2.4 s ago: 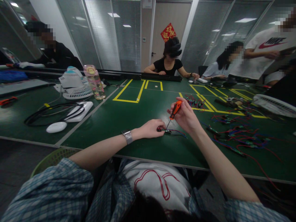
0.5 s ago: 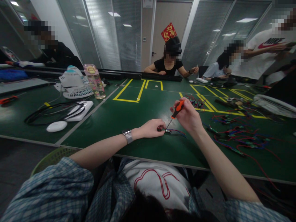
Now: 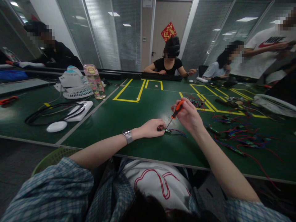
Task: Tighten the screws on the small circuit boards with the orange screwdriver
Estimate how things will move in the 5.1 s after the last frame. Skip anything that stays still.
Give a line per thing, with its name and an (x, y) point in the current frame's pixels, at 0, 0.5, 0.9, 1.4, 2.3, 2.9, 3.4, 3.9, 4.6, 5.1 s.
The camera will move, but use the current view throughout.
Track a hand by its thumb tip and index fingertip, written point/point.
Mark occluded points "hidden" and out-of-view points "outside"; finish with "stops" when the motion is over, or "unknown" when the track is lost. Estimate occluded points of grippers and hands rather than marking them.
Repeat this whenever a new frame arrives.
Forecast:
right hand: (182, 102)/(182, 100) (182, 104)/(183, 101) (182, 104)/(183, 102) (183, 104)/(184, 102) (183, 104)/(185, 105) (184, 100)/(182, 102) (181, 101)/(180, 98) (180, 104)/(177, 99) (180, 104)/(175, 97) (173, 106)/(175, 103)

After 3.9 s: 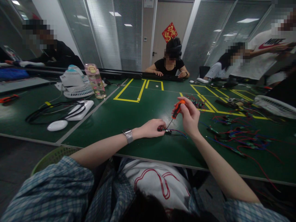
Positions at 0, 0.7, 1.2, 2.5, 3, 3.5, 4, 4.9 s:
right hand: (181, 104)/(178, 99) (181, 104)/(176, 98) (174, 107)/(176, 103) (176, 106)/(177, 101) (181, 103)/(177, 98) (178, 104)/(179, 99) (180, 104)/(177, 98) (183, 101)/(182, 101)

